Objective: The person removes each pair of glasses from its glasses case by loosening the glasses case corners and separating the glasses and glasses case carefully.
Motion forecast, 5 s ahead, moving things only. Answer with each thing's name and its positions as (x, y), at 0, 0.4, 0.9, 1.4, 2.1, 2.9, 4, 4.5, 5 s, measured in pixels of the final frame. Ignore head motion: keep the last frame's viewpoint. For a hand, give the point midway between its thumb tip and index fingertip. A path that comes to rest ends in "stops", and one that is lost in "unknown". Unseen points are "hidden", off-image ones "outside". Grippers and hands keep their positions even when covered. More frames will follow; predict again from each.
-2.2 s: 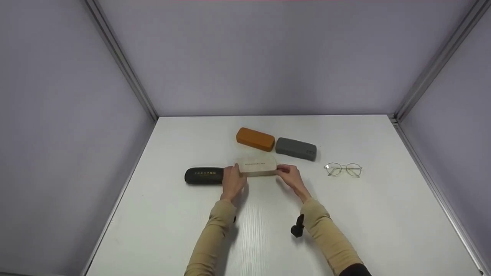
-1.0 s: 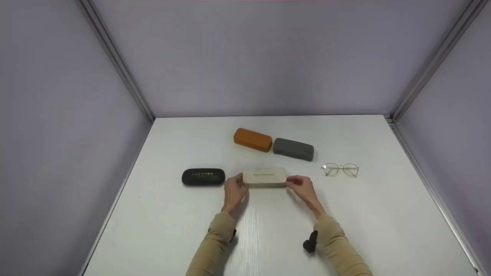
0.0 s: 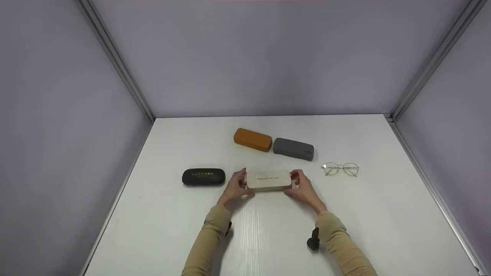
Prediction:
left hand: (248, 181) (254, 182) (255, 185) (255, 186) (255, 186) (255, 184) (253, 176) (253, 171) (253, 172)

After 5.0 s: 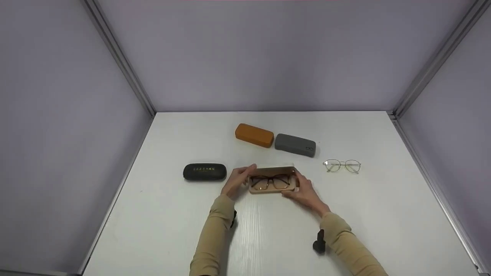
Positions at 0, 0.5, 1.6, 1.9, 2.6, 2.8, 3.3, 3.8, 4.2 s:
black-framed glasses: (271, 182) (271, 182) (267, 182) (267, 181) (267, 182) (267, 182) (268, 181) (272, 182) (281, 187)
right hand: (286, 179) (288, 181) (268, 180) (268, 180) (270, 181) (270, 181) (270, 181) (275, 182) (283, 186)

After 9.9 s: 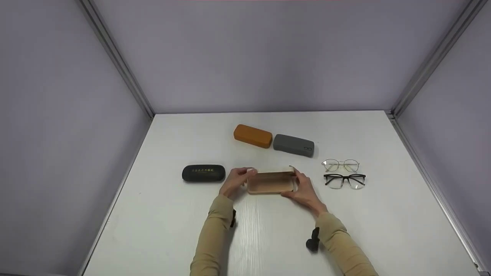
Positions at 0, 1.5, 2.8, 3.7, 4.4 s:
cream glasses case: (271, 181) (271, 182) (270, 183) (268, 180) (255, 187)
left hand: (255, 171) (255, 177) (256, 183) (251, 180) (232, 188)
right hand: (285, 180) (285, 181) (284, 183) (284, 181) (275, 185)

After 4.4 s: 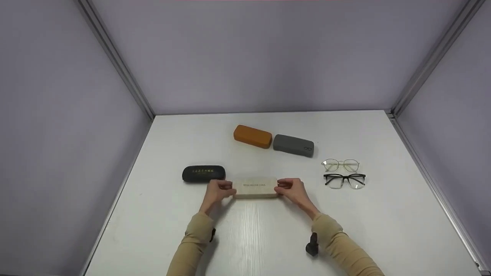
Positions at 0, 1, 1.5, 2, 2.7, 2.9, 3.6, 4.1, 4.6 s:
cream glasses case: (255, 187) (228, 194) (214, 194) (203, 192) stops
left hand: (232, 188) (205, 194) (191, 193) (179, 193) (175, 186) (180, 178) (238, 163) (265, 159) (275, 157)
right hand: (275, 185) (250, 192) (237, 192) (226, 190) (230, 190) (239, 186) (299, 164) (311, 159) (310, 157)

